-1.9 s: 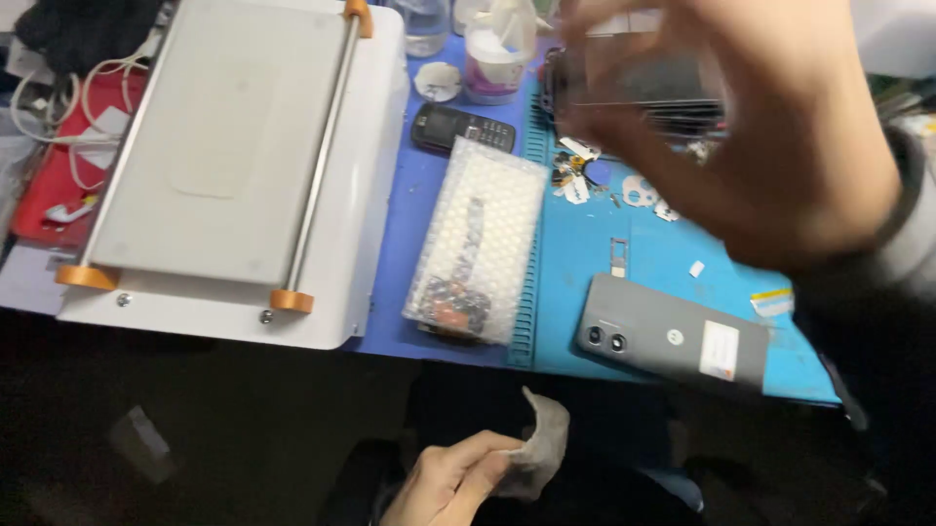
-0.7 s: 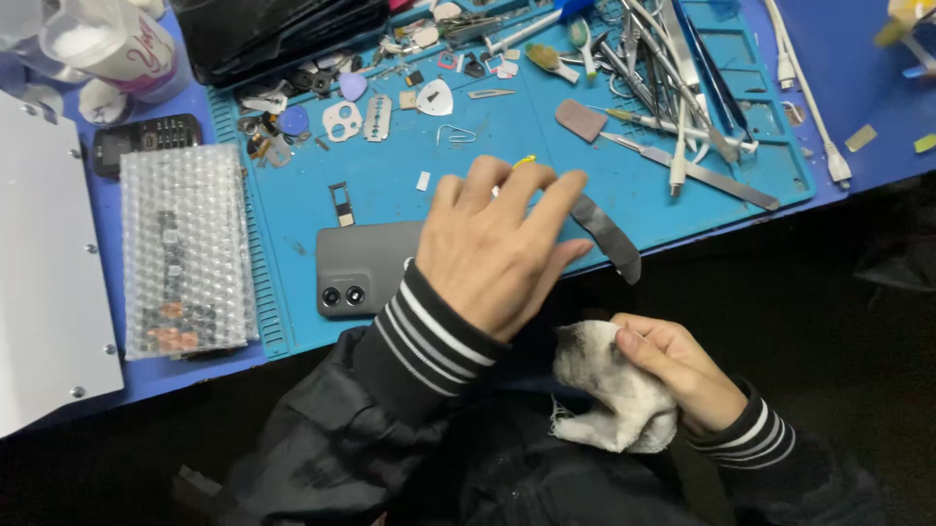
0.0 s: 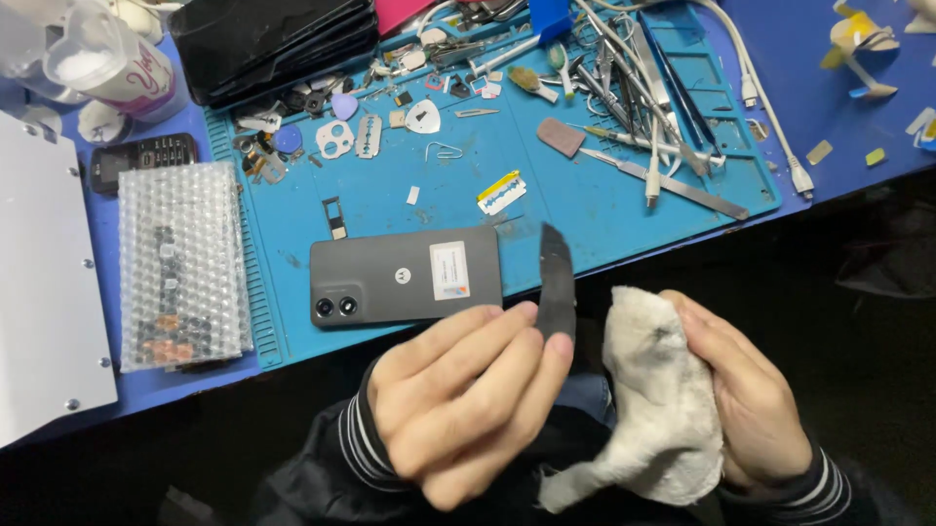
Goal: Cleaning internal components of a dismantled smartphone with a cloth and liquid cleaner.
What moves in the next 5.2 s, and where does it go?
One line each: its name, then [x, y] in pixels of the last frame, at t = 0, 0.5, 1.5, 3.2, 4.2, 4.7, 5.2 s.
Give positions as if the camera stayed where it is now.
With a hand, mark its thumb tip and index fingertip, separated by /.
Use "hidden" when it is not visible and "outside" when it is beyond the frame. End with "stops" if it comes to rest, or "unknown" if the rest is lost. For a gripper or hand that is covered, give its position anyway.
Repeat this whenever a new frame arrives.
off-white cleaning cloth: [655, 409] [578, 340] [600, 265] [585, 248] [597, 255] [601, 277] [559, 294]
flat black curved pry tool: [556, 289] [553, 278] [580, 285] [568, 273] [566, 261] [547, 245] [524, 236]
left hand: [557, 346]/[564, 341] [501, 337]/[510, 328] [554, 320]/[564, 311] [554, 316]/[557, 301] [542, 315]/[543, 305] [523, 302]/[530, 283] [502, 263]/[496, 253]
right hand: [690, 324]/[638, 298] [584, 295]/[541, 256] [596, 268]/[593, 240] [603, 237]/[586, 220] [551, 287]/[549, 283] [570, 242]/[559, 209] [547, 266]/[536, 258]

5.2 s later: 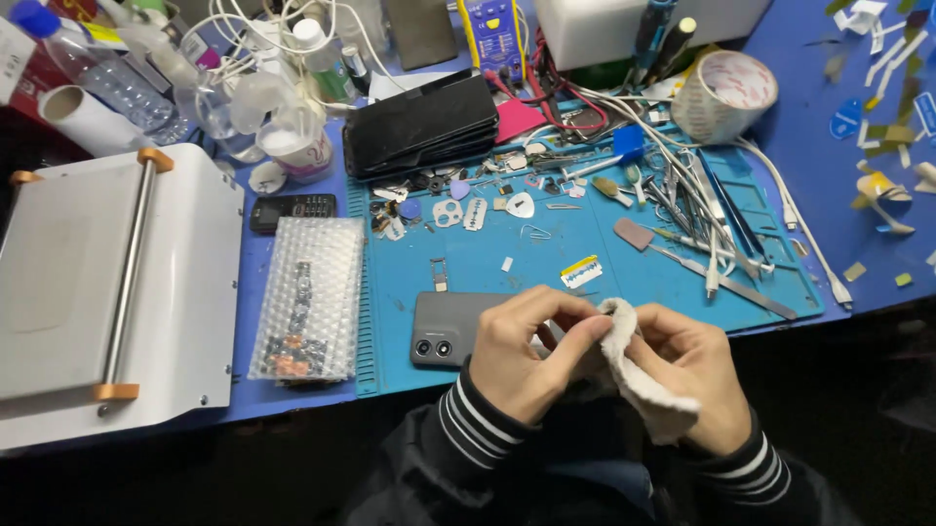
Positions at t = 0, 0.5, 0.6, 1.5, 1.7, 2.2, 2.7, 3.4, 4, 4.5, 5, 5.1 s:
off-white cleaning cloth: [632, 368] [639, 370] [631, 377] [627, 370] [618, 376] [610, 388] [598, 385] [598, 405] [636, 363] [581, 385] [606, 395] [585, 395]
flat black curved pry tool: [600, 311] [611, 311] [613, 311] [614, 328] [609, 328] [596, 327] [584, 326] [578, 323] [583, 342] [569, 311] stops
left hand: [604, 325]/[597, 317] [621, 295]/[607, 312] [614, 289]/[602, 306] [607, 294]/[591, 322] [608, 300]/[592, 326] [592, 294]/[577, 320] [578, 289]/[565, 315] [564, 278]/[553, 304] [565, 294]/[550, 321] [560, 280]/[546, 307] stops
right hand: [622, 341]/[611, 333] [631, 351]/[620, 306] [630, 356]/[619, 305] [616, 332]/[613, 331] [610, 330]/[605, 336] [603, 338]/[595, 343] [598, 342]/[583, 346] [602, 346]/[595, 368] [624, 303]/[590, 304] [590, 362]/[575, 346] [604, 343]/[583, 344] [603, 357]/[579, 345]

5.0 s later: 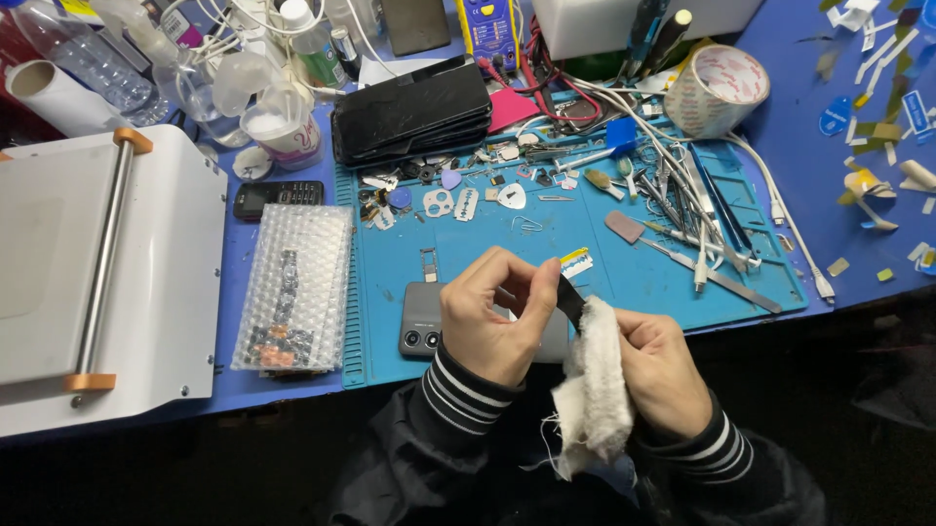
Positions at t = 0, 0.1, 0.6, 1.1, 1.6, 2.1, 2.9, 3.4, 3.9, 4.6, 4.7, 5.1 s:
off-white cleaning cloth: [595, 387] [575, 387] [578, 387] [666, 396] [650, 353] [601, 379] [591, 375] [585, 372] [590, 380] [584, 361] [575, 367] [580, 369]
flat black curved pry tool: [569, 300] [566, 304] [572, 307] [545, 303] [558, 313] hidden hidden hidden hidden hidden hidden hidden
left hand: [556, 270]/[541, 297] [556, 270]/[540, 296] [558, 275]/[543, 303] [515, 252]/[516, 291] [526, 255]/[524, 294] [569, 293]/[557, 325] [570, 305]/[562, 330] [578, 298]/[573, 330] [572, 296]/[565, 330] [575, 297]/[554, 334] stops
right hand: [594, 335]/[573, 336] [594, 349]/[570, 337] [605, 356]/[581, 335] [646, 388]/[632, 339] [588, 310]/[581, 321] [588, 314]/[586, 335] [595, 330]/[579, 329] [593, 321]/[583, 333] [580, 316]/[592, 348] [582, 313]/[572, 327] [580, 324]/[579, 334] [576, 342]/[583, 342]

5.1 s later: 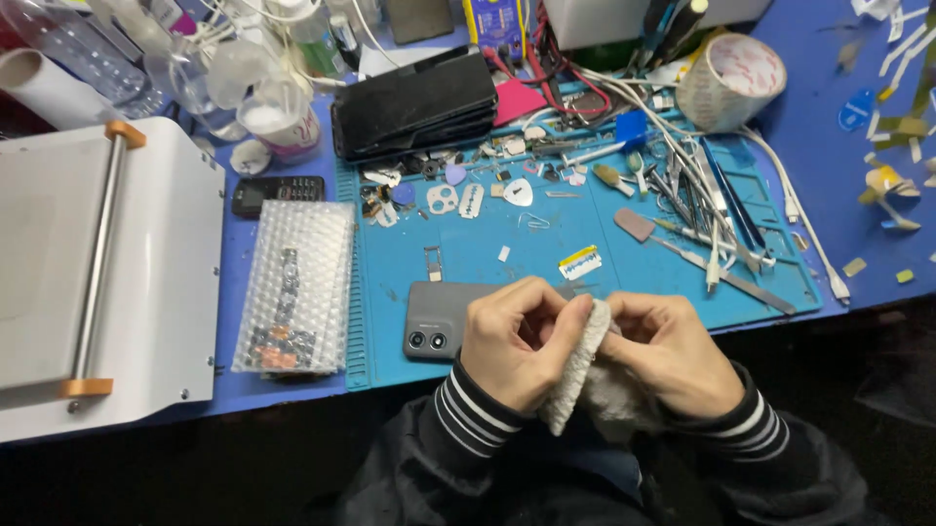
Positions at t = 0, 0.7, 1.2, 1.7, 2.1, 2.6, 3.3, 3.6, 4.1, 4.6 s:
off-white cleaning cloth: [588, 365] [593, 374] [586, 382] [593, 373] [576, 361] [572, 370] [578, 367] [576, 345] [580, 365] [588, 372]
flat black curved pry tool: hidden hidden hidden hidden [568, 307] [556, 309] [568, 313] [559, 303] [570, 309] [530, 296]
left hand: [590, 300]/[571, 332] [587, 306]/[570, 329] [578, 305]/[562, 330] [576, 294]/[559, 319] [563, 281]/[549, 317] [551, 278]/[542, 312] [558, 272]/[543, 306] [546, 281]/[531, 310] [564, 294]/[545, 317] [511, 256]/[497, 286]
right hand: [583, 339]/[591, 338] [599, 340]/[590, 334] [583, 340]/[587, 343] [592, 337]/[573, 336] [580, 322]/[571, 328] [575, 328]/[590, 348] [586, 344]/[597, 355] [590, 337]/[585, 318] [585, 338]/[581, 322] [598, 357]/[594, 340]

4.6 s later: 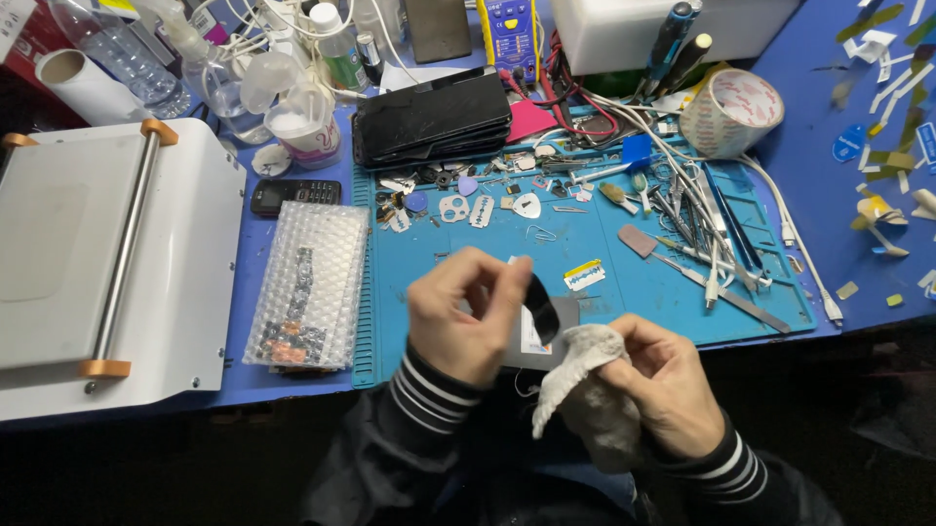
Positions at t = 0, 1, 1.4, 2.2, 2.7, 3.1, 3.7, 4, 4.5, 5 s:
off-white cleaning cloth: [589, 387] [584, 367] [590, 376] [587, 349] [599, 339] stops
flat black curved pry tool: [540, 307] hidden hidden [578, 300] [548, 317] hidden hidden hidden [581, 316] [588, 309]
left hand: [523, 268]/[508, 297] [559, 292]/[546, 327] [564, 295]/[553, 328] [584, 322]/[569, 292] [553, 301]/[559, 306] [578, 323]/[567, 314] [580, 338]/[579, 331] [583, 337]/[584, 327] [578, 327]/[575, 312] [580, 327]/[577, 313]
right hand: [600, 372]/[596, 356] [567, 348]/[565, 334] [566, 339]/[572, 339] [590, 314]/[589, 330] [628, 300]/[603, 294] [600, 310]/[596, 297] [613, 288]/[608, 297] [618, 283]/[617, 299] [600, 303]/[606, 293] [602, 303]/[612, 302]

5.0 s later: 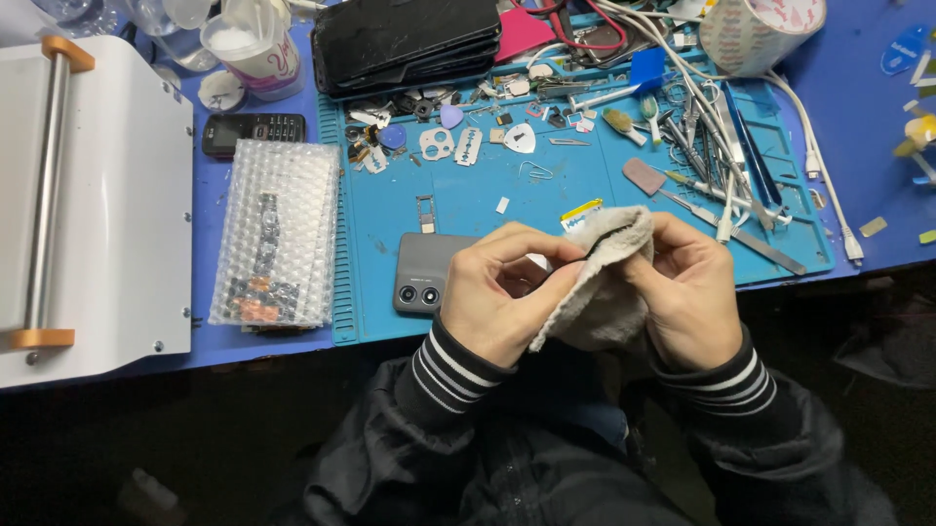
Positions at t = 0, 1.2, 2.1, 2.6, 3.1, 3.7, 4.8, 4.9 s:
off-white cleaning cloth: [603, 281] [603, 274] [604, 282] [589, 290] [582, 296] [573, 297] [614, 299] [607, 299]
flat black curved pry tool: [591, 248] hidden [539, 277] [543, 253] [574, 238] [570, 241] [582, 325] [576, 322]
left hand: [581, 269]/[577, 253] [581, 272]/[562, 270] [585, 256]/[577, 269] [586, 254]/[561, 243] [585, 254]/[570, 253] [572, 241]/[560, 264] [588, 269]/[588, 278] [585, 267]/[583, 277]
right hand: [606, 240]/[616, 239] [620, 234]/[616, 240] [603, 258]/[609, 242] [597, 273]/[606, 257] [585, 271]/[591, 272] [576, 276]/[574, 292] [603, 239]/[598, 240] [604, 238]/[598, 236]

